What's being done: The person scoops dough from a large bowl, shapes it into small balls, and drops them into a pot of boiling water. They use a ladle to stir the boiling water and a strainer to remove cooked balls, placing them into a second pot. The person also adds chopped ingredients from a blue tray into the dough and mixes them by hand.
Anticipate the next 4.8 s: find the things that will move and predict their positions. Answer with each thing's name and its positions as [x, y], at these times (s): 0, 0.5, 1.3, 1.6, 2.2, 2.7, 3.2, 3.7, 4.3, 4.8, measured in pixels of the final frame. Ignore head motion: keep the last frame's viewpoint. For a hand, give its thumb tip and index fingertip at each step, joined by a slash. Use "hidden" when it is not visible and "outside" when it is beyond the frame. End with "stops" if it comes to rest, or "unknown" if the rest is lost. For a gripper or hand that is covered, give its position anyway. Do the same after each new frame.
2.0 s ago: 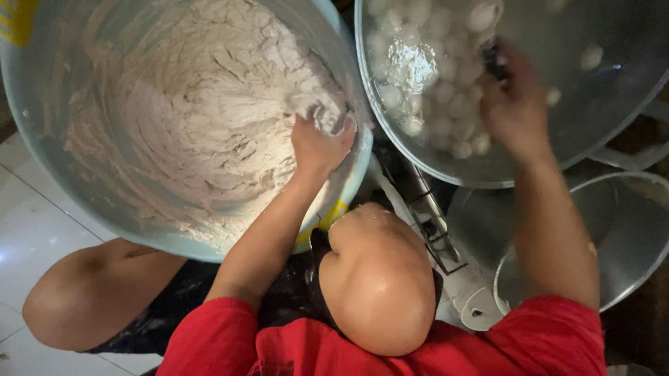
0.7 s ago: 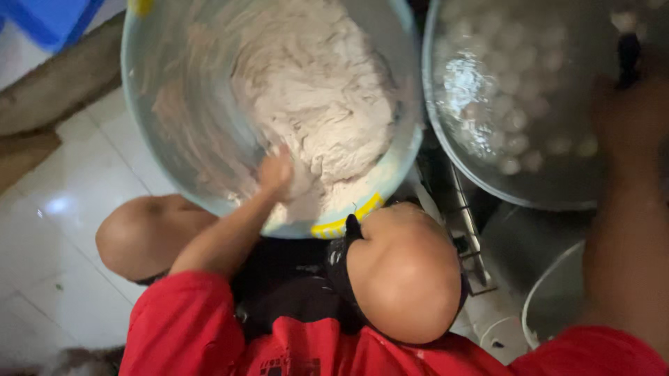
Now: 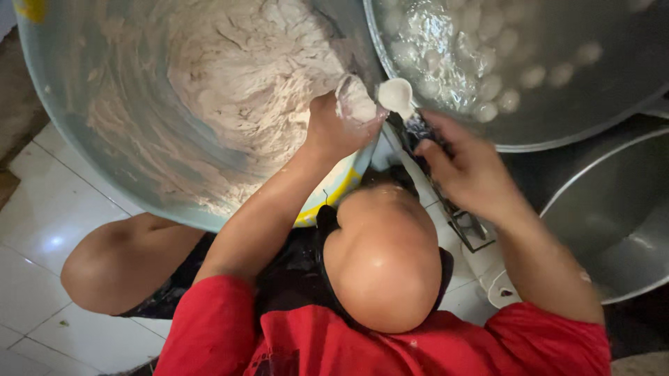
small scoop with black handle: [411, 118] [466, 88] [388, 140] [458, 95] [388, 139] [544, 39] [410, 108] [419, 108] [390, 93] [513, 46]
mass of pale dough: [256, 75] [250, 78] [243, 89] [242, 92] [243, 94] [246, 76] [228, 87] [233, 101] [205, 97] [229, 95]
left hand: [380, 109]/[359, 85] [351, 105]/[323, 97] [366, 117]/[354, 113] [345, 103]/[321, 94] [375, 122]/[360, 111] [322, 87]/[296, 90] [361, 103]/[347, 96] [351, 103]/[323, 90] [334, 99]/[322, 93] [212, 64]/[189, 58]
right hand: [424, 145]/[421, 116] [473, 124]/[477, 87] [407, 160]/[400, 134] [464, 121]/[468, 87] [400, 161]/[393, 133] [541, 80]/[556, 43] [437, 130]/[433, 106] [441, 131]/[436, 110] [419, 121]/[417, 95] [498, 69]/[504, 54]

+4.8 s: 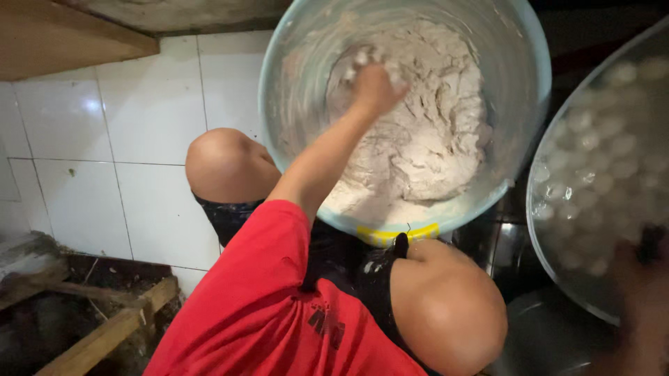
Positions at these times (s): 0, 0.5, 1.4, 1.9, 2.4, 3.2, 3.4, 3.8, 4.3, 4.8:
small scoop with black handle: [650, 238] [663, 226] [541, 201] [538, 212] [548, 213] [567, 215] outside outside [544, 188] [663, 174]
mass of pale dough: [410, 113] [412, 92] [435, 97] [432, 105] [414, 106] [437, 113] [429, 95] [437, 88] [439, 95] [455, 88]
left hand: [410, 84]/[395, 68] [475, 161]/[443, 151] [515, 180]/[512, 164] [509, 168]/[484, 162] [492, 169]/[484, 159] [423, 102]/[407, 91] [405, 88]/[394, 86] [496, 154]/[482, 131] [525, 170]/[520, 152] [501, 163]/[477, 142]
right hand: [624, 246]/[636, 239] [647, 251]/[649, 250] [548, 229]/[549, 211] [545, 240]/[548, 216] outside [578, 238]/[574, 218] outside outside [548, 214]/[561, 194] [649, 212]/outside

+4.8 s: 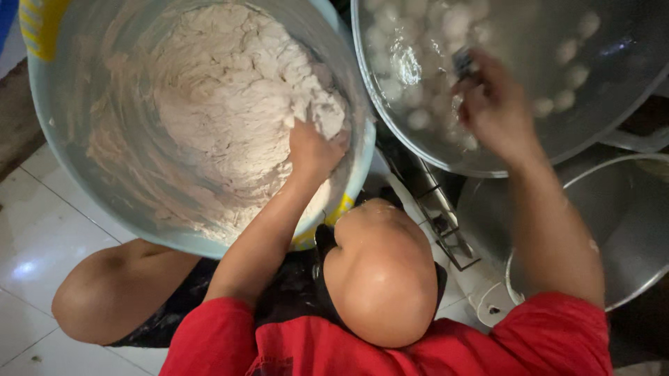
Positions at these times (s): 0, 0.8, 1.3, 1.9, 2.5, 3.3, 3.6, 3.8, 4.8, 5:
small scoop with black handle: [461, 54] [366, 139] [484, 16] [355, 138] outside [128, 28] [20, 48] [40, 32] [366, 84] [359, 119]
blue plastic tray of chopped meat: outside outside outside outside outside outside outside outside [170, 75] [169, 90]
mass of pale dough: [246, 99] [232, 119] [234, 114] [221, 122] [230, 103] [228, 134] stops
left hand: [346, 127]/[316, 122] [355, 126]/[340, 119] [339, 113]/[328, 104] [344, 128]/[329, 119] [251, 162]/[231, 160] [246, 192]/[243, 185] [249, 197]/[252, 194] [250, 204]/[257, 199] [102, 90]/[113, 71] [78, 65]/[120, 33]
right hand: [473, 94]/[471, 57] [386, 158]/[376, 133] [484, 39]/[485, 5] [375, 155]/[361, 134] [465, 11]/[468, 7] [137, 62]/[142, 61] [21, 65]/[40, 67] [29, 47]/[40, 52] [334, 88]/[341, 92] [340, 102]/[343, 98]

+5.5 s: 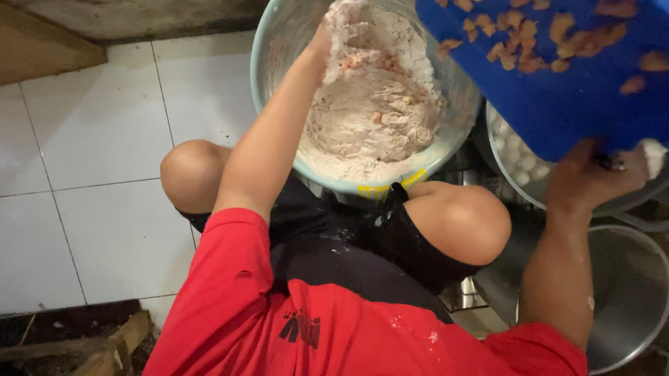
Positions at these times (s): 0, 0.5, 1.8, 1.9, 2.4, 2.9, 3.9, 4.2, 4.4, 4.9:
small scoop with black handle: [627, 161] [630, 166] [478, 73] [412, 46] outside [511, 150] [485, 288] [481, 312] [478, 326] hidden
blue plastic tray of chopped meat: [554, 63] [548, 74] [380, 47] [323, 20] outside outside stops
left hand: [343, 3]/[361, 9] [379, 32]/[368, 30] [359, 189]/[341, 182] [354, 185]/[342, 180] [354, 174]/[345, 167] [359, 161]/[348, 136] [448, 121]/[444, 96] [428, 136]/[408, 116] [423, 145]/[420, 126] [430, 150]/[420, 126]
right hand: [594, 141]/[598, 133] [589, 156]/[619, 147] [436, 98]/[434, 107] [381, 66]/[376, 74] outside [501, 164]/[499, 165] [436, 305]/[431, 316] [437, 317]/[432, 328] [475, 326]/[471, 334] [498, 332]/[497, 331]

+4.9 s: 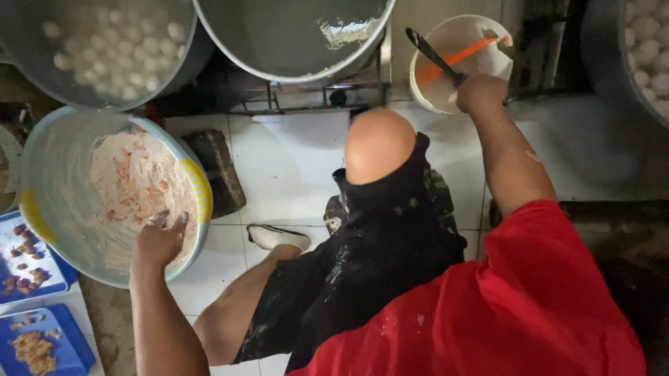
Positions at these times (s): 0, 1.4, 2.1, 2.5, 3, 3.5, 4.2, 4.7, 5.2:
light blue plastic basin with yellow handles: [115, 196] [78, 214] [87, 204] [84, 200] [61, 229] [17, 279] outside stops
large round scoop with black handle: hidden [497, 84] hidden hidden hidden [177, 129] [141, 7] [146, 3] [77, 137]
mass of pale dough: [141, 186] [112, 194] [125, 183] [131, 179] [129, 200] [102, 229] [116, 212] [88, 233] outside
left hand: [183, 218]/[166, 216] [191, 226]/[180, 228] [187, 224]/[188, 220] [200, 228]/[195, 219] [217, 229]/[206, 216] [197, 239]/[196, 227] [196, 199]/[201, 210] [172, 193]/[174, 201] [139, 204]/[130, 195]
right hand: [466, 100]/[469, 94] [485, 106]/[493, 75] [207, 171]/[206, 166] [207, 177]/[206, 172] [213, 174]/[213, 169] [180, 132]/[186, 120] [154, 17]/outside outside [86, 146]/[82, 135]

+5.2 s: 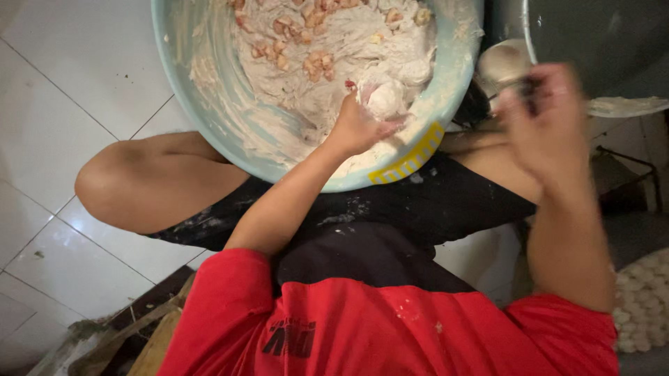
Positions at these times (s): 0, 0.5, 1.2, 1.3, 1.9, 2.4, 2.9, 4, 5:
large round scoop with black handle: [514, 79] [408, 116] [526, 73] [537, 45] [450, 99] [438, 122] [566, 56] [477, 106] [417, 113]
mass of pale dough: [332, 57] [332, 57] [331, 79] [315, 76] [311, 73] [336, 75] [340, 74] [342, 66] [323, 69]
left hand: [399, 122]/[387, 90] [396, 121]/[389, 111] [367, 112]/[348, 105] [365, 114]/[348, 103] [405, 111]/[390, 98] [408, 135]/[387, 119] [406, 77]/[393, 67] [410, 111]/[397, 100] [402, 110]/[393, 99]
right hand: [507, 95]/[519, 86] [410, 130]/[410, 105] [525, 78]/[513, 68] [544, 46]/[529, 34] [457, 117]/[452, 87] [442, 132]/[429, 111] [576, 66]/[583, 52] [476, 113]/[469, 87] [421, 130]/[420, 91]

